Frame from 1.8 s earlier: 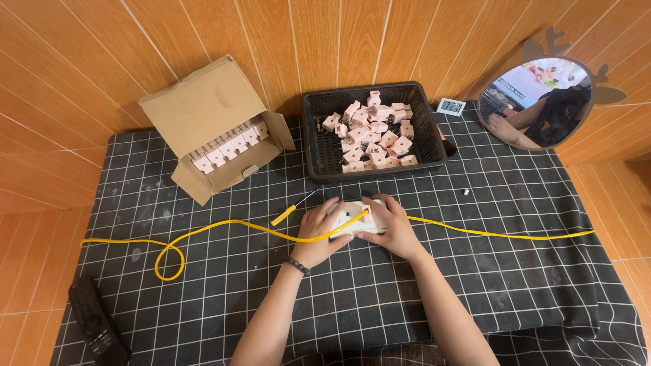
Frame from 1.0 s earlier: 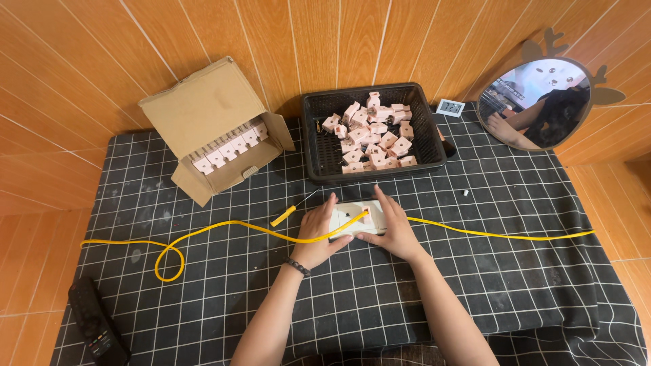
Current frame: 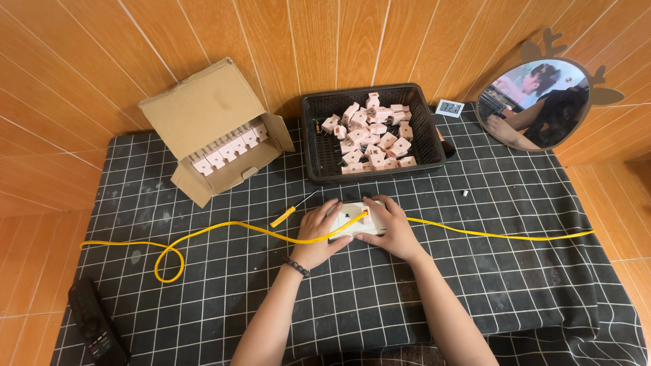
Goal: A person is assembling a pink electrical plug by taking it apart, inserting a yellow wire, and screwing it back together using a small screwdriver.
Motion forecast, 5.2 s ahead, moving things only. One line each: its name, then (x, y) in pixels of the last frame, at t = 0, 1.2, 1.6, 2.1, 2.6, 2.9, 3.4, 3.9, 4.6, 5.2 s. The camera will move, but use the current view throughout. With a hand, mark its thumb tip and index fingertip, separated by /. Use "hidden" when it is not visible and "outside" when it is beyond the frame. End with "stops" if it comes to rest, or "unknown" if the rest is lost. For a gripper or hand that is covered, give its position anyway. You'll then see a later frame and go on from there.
white power strip: (357, 220) (357, 220) (356, 218) (357, 219) (357, 219) (357, 220) (348, 221) (440, 208) (513, 195) (516, 199)
pink plug shell: (365, 212) (365, 212) (365, 212) (365, 212) (365, 212) (365, 212) (361, 230) (344, 229) (355, 226) (353, 226)
left hand: (351, 238)/(342, 204) (352, 238)/(342, 203) (350, 236)/(337, 197) (350, 237)/(337, 197) (350, 238)/(336, 197) (351, 238)/(344, 205) (362, 239)/(367, 224) (339, 240)/(338, 226) (353, 239)/(356, 224) (355, 236)/(358, 222)
right hand: (356, 238)/(364, 199) (356, 238)/(363, 199) (357, 237)/(381, 184) (357, 238)/(379, 185) (357, 238)/(379, 185) (356, 241)/(367, 193) (355, 243)/(359, 206) (428, 227)/(478, 206) (502, 196)/(540, 206) (459, 194)/(463, 192)

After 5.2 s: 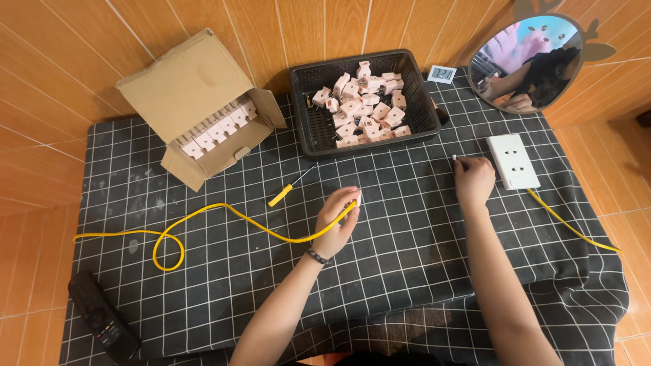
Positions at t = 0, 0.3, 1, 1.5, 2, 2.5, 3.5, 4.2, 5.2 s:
small yellow screwdriver: (286, 190) (286, 190) (286, 190) (286, 190) (293, 186) (291, 198) (327, 194) (316, 196) (322, 198)
pink plug shell: (357, 198) (360, 199) (362, 184) (365, 178) (364, 179) (367, 175) (365, 178) stops
small white piece: (455, 158) (441, 142) hidden hidden hidden hidden hidden hidden hidden
left hand: (359, 208)/(361, 193) (361, 209)/(364, 195) (357, 208)/(355, 187) (374, 224)/(376, 225) (295, 193)/(297, 180) (303, 188)/(295, 185) (327, 199)/(329, 190) (312, 191)/(316, 186) (321, 193)/(324, 191)
right hand: (457, 161)/(461, 159) (443, 146)/(447, 146) (391, 171)/(390, 178) (370, 176)/(362, 163) (372, 176)/(358, 170) (375, 173)/(362, 168) (371, 178)/(362, 167) (359, 189)/(360, 172) (361, 187)/(363, 171)

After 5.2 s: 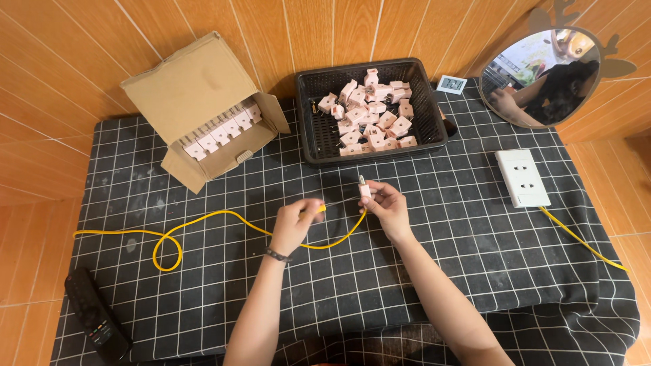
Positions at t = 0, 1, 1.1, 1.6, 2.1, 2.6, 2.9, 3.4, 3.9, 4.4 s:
pink plug shell: (365, 191) (362, 192) (363, 192) (364, 192) (363, 195) (364, 193) (364, 194) (369, 192) (380, 194) (382, 195)
left hand: (319, 203)/(323, 201) (318, 206)/(319, 192) (316, 202)/(320, 200) (313, 200)/(321, 204) (315, 205)/(316, 192) (319, 206)/(319, 193) (318, 207)/(319, 193) (319, 205)/(322, 196) (326, 211)/(328, 202) (329, 212)/(331, 203)

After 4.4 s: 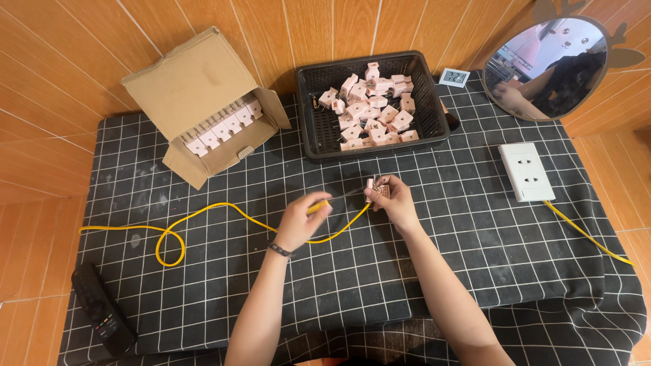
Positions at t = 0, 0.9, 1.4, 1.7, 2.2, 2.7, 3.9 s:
small yellow screwdriver: (320, 204) (350, 235) (347, 232) stops
pink plug shell: (382, 190) (400, 189) (412, 176) (405, 172) (404, 178) (422, 178) (422, 178)
pink plug shell half: (370, 185) (374, 176) (374, 176) (374, 176) (374, 176) (372, 174) (407, 166)
metal plug prong: hidden (381, 199) (374, 188) (374, 188) (374, 188) (374, 188) (367, 182)
left hand: (330, 208)/(332, 199) (349, 237)/(356, 223) (349, 232)/(355, 220) (349, 231)/(355, 220) (349, 231)/(355, 218) stops
right hand: (364, 191)/(374, 186) (386, 186)/(393, 180) (409, 184)/(416, 163) (404, 175)/(419, 159) (398, 175)/(407, 170) (369, 193)/(364, 174) (371, 188)/(373, 178)

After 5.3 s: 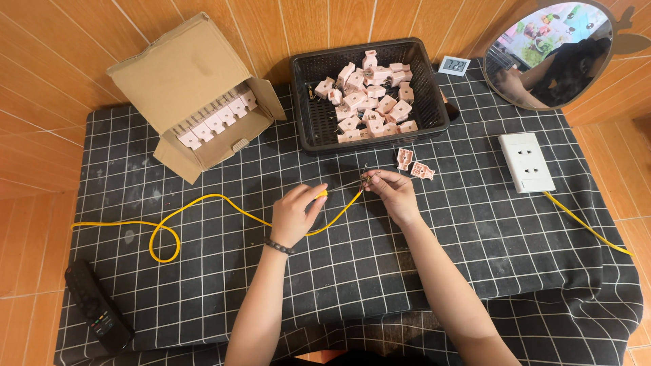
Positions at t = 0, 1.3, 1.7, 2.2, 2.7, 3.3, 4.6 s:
small yellow screwdriver: (321, 194) (319, 197) (322, 200) (338, 218) (338, 218) (341, 220) (322, 195)
metal plug prong: (365, 174) (366, 180) (365, 180) (367, 179) (363, 173) (375, 169) (379, 170)
left hand: (323, 198)/(327, 188) (320, 199)/(324, 187) (323, 199)/(324, 194) (344, 221)/(340, 211) (340, 219)/(342, 208) (341, 220)/(345, 209) (323, 198)/(327, 189)
right hand: (374, 177)/(370, 171) (367, 181)/(365, 181) (367, 181)/(365, 179) (375, 176)/(372, 170) (374, 176)/(373, 174) (380, 174)/(381, 165) (374, 177)/(368, 175)

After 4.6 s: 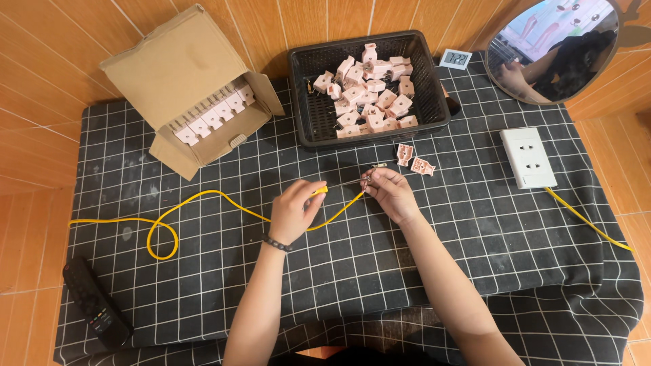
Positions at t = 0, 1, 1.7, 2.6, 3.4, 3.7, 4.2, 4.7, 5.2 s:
small yellow screwdriver: (321, 191) (321, 194) (322, 198) (336, 212) (333, 213) (339, 220) (335, 214) (329, 210) (328, 207)
pink plug shell: (422, 167) (422, 167) (422, 167) (422, 167) (422, 167) (422, 167) (422, 167) (416, 169) (403, 165)
metal plug prong: (367, 180) (368, 184) (368, 182) (369, 185) (371, 186) (383, 180) (349, 205) stops
left hand: (323, 195)/(326, 186) (323, 197)/(328, 187) (318, 191)/(324, 193) (339, 215)/(342, 208) (338, 214)/(341, 207) (345, 221)/(347, 205) (340, 208)/(347, 203) (336, 205)/(339, 205) (335, 202)/(339, 201)
right hand: (375, 173)/(368, 171) (369, 175)/(369, 175) (368, 176)/(367, 175) (374, 174)/(372, 179) (376, 178)/(374, 182) (389, 168)/(387, 170) (345, 204)/(343, 206) (396, 172)/(404, 160) (391, 172)/(397, 162)

